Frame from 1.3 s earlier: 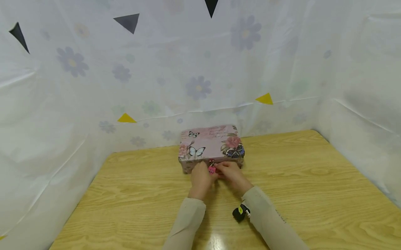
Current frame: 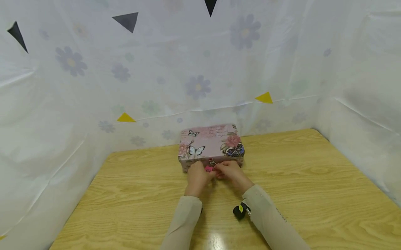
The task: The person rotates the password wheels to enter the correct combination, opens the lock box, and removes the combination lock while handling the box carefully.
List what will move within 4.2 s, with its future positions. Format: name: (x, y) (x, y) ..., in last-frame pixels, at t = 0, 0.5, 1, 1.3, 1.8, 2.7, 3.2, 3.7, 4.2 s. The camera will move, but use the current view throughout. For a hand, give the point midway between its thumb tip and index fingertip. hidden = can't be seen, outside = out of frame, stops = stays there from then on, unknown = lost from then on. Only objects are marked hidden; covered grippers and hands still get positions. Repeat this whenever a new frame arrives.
small pink combination padlock: (209, 168) (210, 168) (210, 168) (211, 168) (212, 168) (213, 169) (214, 169) (214, 169) (222, 175)
left hand: (212, 172) (215, 172) (215, 173) (215, 173) (214, 172) (215, 174) (216, 173) (215, 173) (222, 176)
right hand: (217, 168) (218, 168) (218, 168) (219, 168) (220, 167) (221, 168) (220, 169) (220, 171) (226, 174)

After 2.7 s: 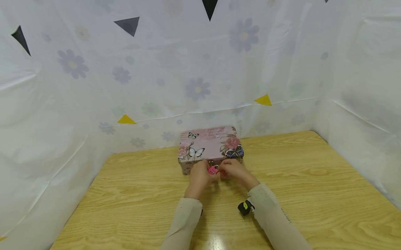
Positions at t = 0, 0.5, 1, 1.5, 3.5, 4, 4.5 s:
small pink combination padlock: (213, 170) (213, 170) (214, 170) (221, 176) (262, 178) stops
left hand: (214, 175) (216, 174) (214, 174) (221, 177) (263, 179) stops
right hand: (221, 170) (220, 170) (219, 172) (226, 175) (267, 174) unknown

